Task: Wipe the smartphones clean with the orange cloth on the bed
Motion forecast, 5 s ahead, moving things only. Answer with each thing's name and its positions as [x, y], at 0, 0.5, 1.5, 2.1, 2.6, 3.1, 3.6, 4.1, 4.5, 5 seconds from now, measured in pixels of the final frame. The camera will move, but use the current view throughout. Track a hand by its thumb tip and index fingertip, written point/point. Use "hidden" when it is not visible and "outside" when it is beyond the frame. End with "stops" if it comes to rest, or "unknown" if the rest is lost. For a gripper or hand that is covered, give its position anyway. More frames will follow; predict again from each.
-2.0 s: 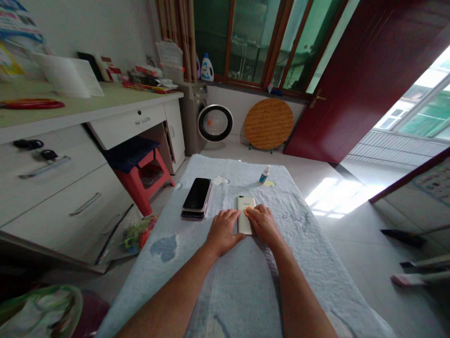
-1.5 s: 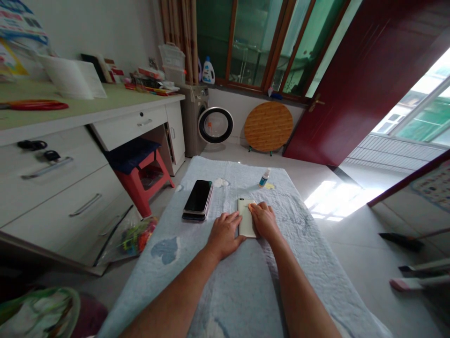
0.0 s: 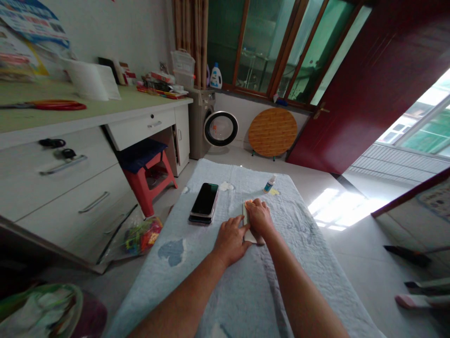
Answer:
orange cloth: [249, 203] [256, 204] [243, 215] [241, 202] [258, 205] [242, 203] [242, 214] [242, 204] [259, 205] [245, 200]
right hand: [247, 208]/[246, 209] [256, 207]/[254, 208] [242, 222]/[239, 220] [243, 204]/[239, 204] [260, 206]/[256, 205] [244, 204]/[241, 204] [242, 219]/[238, 221] [242, 204]/[239, 207] [259, 204]/[257, 208] [246, 201]/[244, 204]

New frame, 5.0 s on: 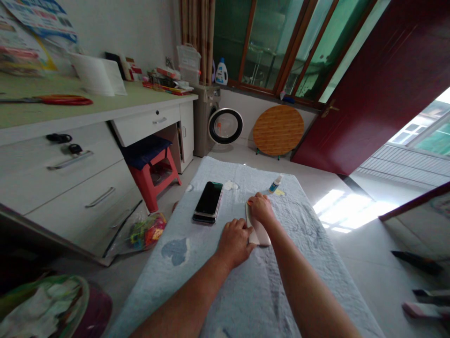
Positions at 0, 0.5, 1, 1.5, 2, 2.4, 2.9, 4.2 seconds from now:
orange cloth: [250, 200] [250, 202] [263, 206] [259, 222] [252, 207] [260, 229] [265, 205] [253, 239]
left hand: [256, 245]/[254, 233] [255, 244]/[255, 230] [256, 245]/[256, 232] [256, 245]/[256, 232] [256, 246]/[256, 231] [257, 244]/[257, 234] [258, 246]/[256, 236] [249, 237]/[257, 234]
right hand: [250, 201]/[248, 204] [251, 202]/[249, 204] [265, 207]/[261, 206] [262, 223]/[258, 226] [253, 208]/[250, 212] [259, 231]/[256, 236] [265, 205]/[262, 209] [255, 241]/[253, 244]

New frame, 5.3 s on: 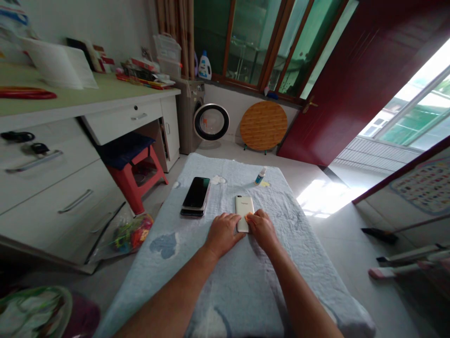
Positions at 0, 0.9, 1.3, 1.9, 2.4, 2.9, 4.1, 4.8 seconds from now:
orange cloth: [247, 217] [250, 201] [255, 225] [238, 217] [237, 212] [237, 210] [238, 194] [243, 207]
left hand: [245, 234]/[242, 220] [242, 233]/[243, 223] [242, 232]/[243, 223] [237, 229]/[236, 201] [239, 229]/[234, 200] [240, 229]/[235, 203] [243, 232]/[243, 227] [246, 231]/[246, 229]
right hand: [248, 219]/[246, 224] [253, 200]/[250, 200] [257, 226]/[253, 229] [236, 219]/[232, 223] [234, 216]/[233, 218] [235, 215]/[234, 216] [238, 194]/[236, 196] [242, 210]/[240, 212]

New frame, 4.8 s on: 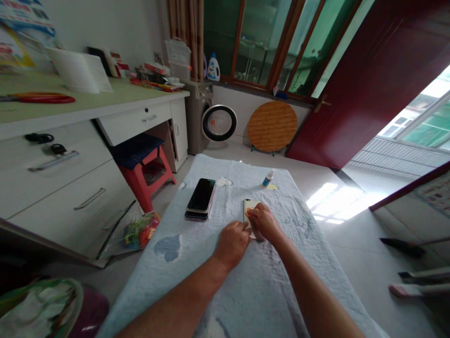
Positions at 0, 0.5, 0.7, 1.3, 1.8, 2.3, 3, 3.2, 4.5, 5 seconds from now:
orange cloth: [249, 211] [243, 204] [240, 208] [250, 197] [260, 203] [264, 232] [247, 204] [248, 197] [260, 233] [249, 234]
left hand: [252, 237]/[252, 234] [249, 234]/[250, 232] [249, 232]/[250, 232] [250, 235]/[251, 233] [250, 237]/[250, 233] [249, 236]/[251, 232] [250, 234]/[253, 230] [248, 235]/[251, 229] [239, 230]/[251, 222] [237, 229]/[247, 212]
right hand: [248, 214]/[246, 216] [243, 207]/[240, 210] [241, 208]/[238, 210] [252, 197]/[248, 198] [261, 204]/[258, 204] [266, 234]/[261, 238] [246, 207]/[246, 209] [248, 200]/[246, 202] [261, 234]/[260, 237] [249, 235]/[248, 237]

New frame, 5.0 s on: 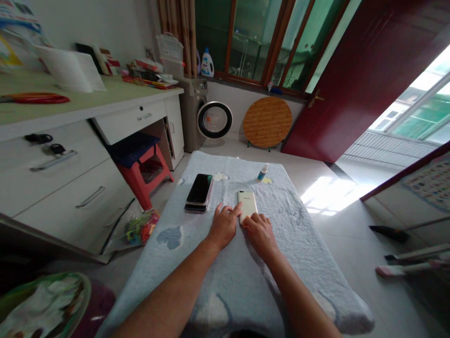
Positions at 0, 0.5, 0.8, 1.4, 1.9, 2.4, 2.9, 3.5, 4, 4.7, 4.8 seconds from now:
orange cloth: [245, 223] [247, 223] [243, 222] [258, 220] [253, 199] [246, 198] [241, 201] [237, 208] [237, 201] [249, 191] [251, 191]
left hand: [234, 219]/[243, 203] [233, 220]/[245, 211] [236, 220]/[247, 213] [239, 225]/[248, 220] [244, 222]/[248, 223] [255, 240]/[254, 228] [249, 239]/[254, 228] [249, 239]/[254, 226] stops
right hand: [245, 224]/[244, 226] [246, 231]/[242, 231] [243, 233]/[238, 229] [260, 223]/[254, 224] [253, 201]/[250, 204] [247, 202]/[243, 204] [240, 206]/[236, 205] [237, 211]/[237, 215] [236, 202]/[233, 204] [250, 192]/[246, 193] [251, 193]/[247, 194]

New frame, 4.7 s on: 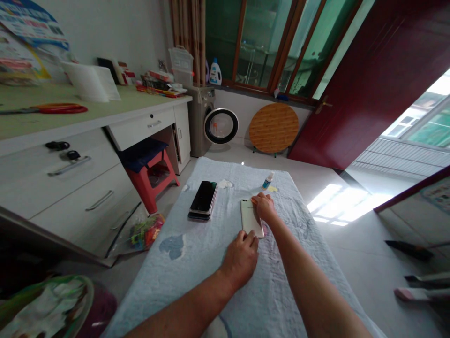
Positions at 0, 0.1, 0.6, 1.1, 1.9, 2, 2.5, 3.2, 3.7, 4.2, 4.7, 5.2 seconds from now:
white smartphone: [251, 218] [251, 218] [250, 217] [253, 218] [253, 219] [253, 219] [253, 219] [252, 212] [251, 214] [248, 213] [251, 212] [291, 206]
orange cloth: [254, 200] [256, 200] [252, 218] [268, 235] [279, 233] [280, 234] [280, 233] [283, 238] stops
left hand: [256, 251]/[259, 241] [256, 251]/[259, 240] [254, 246]/[260, 241] [252, 244]/[259, 242] [239, 229]/[246, 225] [239, 229]/[246, 225] [238, 228]/[245, 222] [231, 219]/[235, 208] [234, 220]/[236, 207] stops
right hand: [254, 201]/[251, 202] [256, 202]/[252, 203] [251, 222]/[246, 219] [272, 239]/[264, 231] [281, 234]/[285, 223] [285, 234]/[286, 225] [282, 230]/[281, 227] [251, 225]/[251, 224] [263, 219]/[259, 212] [242, 221]/[254, 210] [249, 222]/[258, 208] [287, 213]/[297, 206]

